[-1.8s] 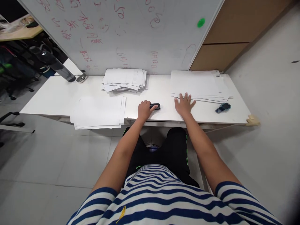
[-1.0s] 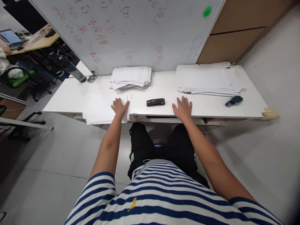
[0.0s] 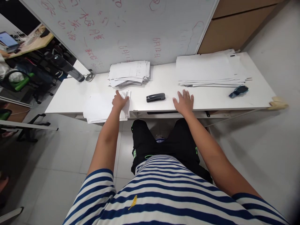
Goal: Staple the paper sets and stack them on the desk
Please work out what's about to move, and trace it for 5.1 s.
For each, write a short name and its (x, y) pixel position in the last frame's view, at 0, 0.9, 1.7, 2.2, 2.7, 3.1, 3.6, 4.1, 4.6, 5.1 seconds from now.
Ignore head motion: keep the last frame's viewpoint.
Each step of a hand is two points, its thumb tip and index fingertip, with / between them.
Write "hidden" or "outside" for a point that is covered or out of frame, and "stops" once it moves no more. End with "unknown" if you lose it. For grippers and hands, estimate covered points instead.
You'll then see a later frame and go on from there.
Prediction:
paper set with black border: (107, 106) (136, 103) (154, 86) (173, 93) (179, 97) (192, 90) (194, 83) (196, 86) (197, 113) (193, 115)
left hand: (127, 97)/(117, 92) (135, 92)/(133, 97) (115, 80)/(115, 83) (132, 85)/(130, 87) (140, 88)/(138, 88) (147, 83)/(146, 83) (168, 89)/(166, 83) (167, 91)/(165, 88) (159, 98)/(156, 91) (158, 100)/(157, 96)

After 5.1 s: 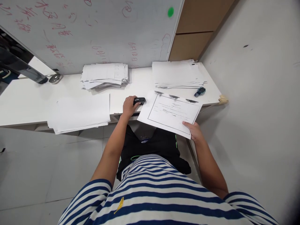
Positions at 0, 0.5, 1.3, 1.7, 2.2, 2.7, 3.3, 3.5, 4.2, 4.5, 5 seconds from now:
black stapler: (138, 101) (139, 102) (131, 101) (131, 101) (140, 102) (138, 100) (135, 100) stops
paper set with black border: (170, 114) (165, 115) (165, 116) (164, 116) (167, 114) (179, 113) (191, 80) (177, 74) stops
left hand: (139, 102)/(138, 98) (141, 105)/(139, 101) (151, 95)/(146, 90) (150, 95)/(145, 89) (140, 100)/(138, 100) (139, 100)/(136, 100) (138, 100)/(136, 100) (138, 100)/(135, 101) (137, 100)/(135, 101) (137, 100)/(135, 101) (139, 98)/(135, 100)
right hand: (181, 122)/(183, 119) (177, 122)/(178, 119) (177, 123)/(179, 121) (175, 127)/(175, 125) (179, 124)/(181, 121) (192, 125)/(195, 122) (194, 95)/(198, 92) (189, 77)/(197, 72) (151, 85)/(150, 84) (154, 84)/(153, 84) (157, 80)/(157, 84)

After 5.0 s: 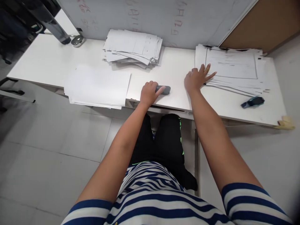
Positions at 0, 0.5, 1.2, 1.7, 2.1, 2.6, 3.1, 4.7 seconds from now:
paper set with QR code: (98, 86) (98, 86) (98, 86) (98, 86) (98, 86) (95, 85) (96, 83) (107, 49)
left hand: (165, 86)/(159, 87) (163, 86)/(157, 87) (162, 87)/(157, 87) (162, 86)/(157, 81) (130, 86)/(115, 79) (120, 84)/(113, 82) (111, 82)/(110, 84) (109, 57)/(109, 58)
right hand: (196, 68)/(193, 73) (193, 68)/(191, 71) (192, 72)/(190, 72) (188, 72)/(188, 68) (171, 83)/(168, 81) stops

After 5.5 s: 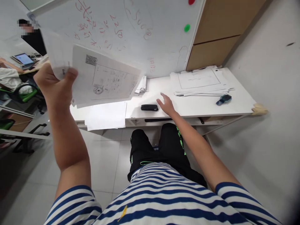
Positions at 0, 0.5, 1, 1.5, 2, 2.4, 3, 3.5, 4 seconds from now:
paper set with QR code: (131, 92) (147, 91) (187, 97) (186, 100) (185, 100) (187, 97) (179, 96) (186, 97) (191, 114)
right hand: (156, 99)/(159, 92) (176, 93)/(177, 90) (218, 103)/(218, 101) (220, 105)/(219, 109) (213, 106)/(217, 100) (207, 99)/(210, 96) (195, 101)/(197, 99) (197, 105)/(200, 103) (205, 120)/(207, 117)

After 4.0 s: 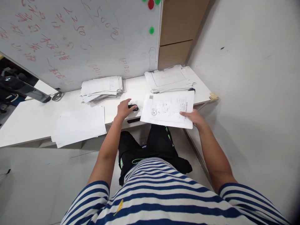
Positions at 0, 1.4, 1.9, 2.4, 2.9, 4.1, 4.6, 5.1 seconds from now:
paper set with QR code: (168, 109) (159, 115) (159, 119) (158, 118) (178, 111) (167, 79) stops
right hand: (179, 113)/(181, 110) (172, 116)/(171, 114) (174, 121)/(173, 120) (172, 125)/(172, 123) (195, 122)/(197, 120) (177, 76)/(182, 65) (145, 105)/(146, 100) (146, 105)/(146, 100)

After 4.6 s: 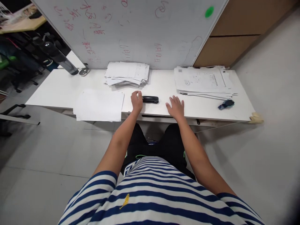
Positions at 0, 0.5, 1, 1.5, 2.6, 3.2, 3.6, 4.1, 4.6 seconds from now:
mostly blank paper set with text: (99, 106) (99, 106) (98, 105) (98, 105) hidden (145, 98) (148, 102) (146, 100) (157, 101)
left hand: (139, 92)/(140, 93) (121, 102)/(113, 98) (115, 103)/(114, 99) (118, 100)/(113, 96) unknown
right hand: (167, 103)/(169, 98) (167, 103)/(169, 98) (168, 103)/(169, 98) (168, 103)/(169, 98) (164, 107)/(169, 95) (172, 108)/(170, 105) (171, 108)/(169, 107) (168, 108)/(167, 107) (175, 114)/(175, 113)

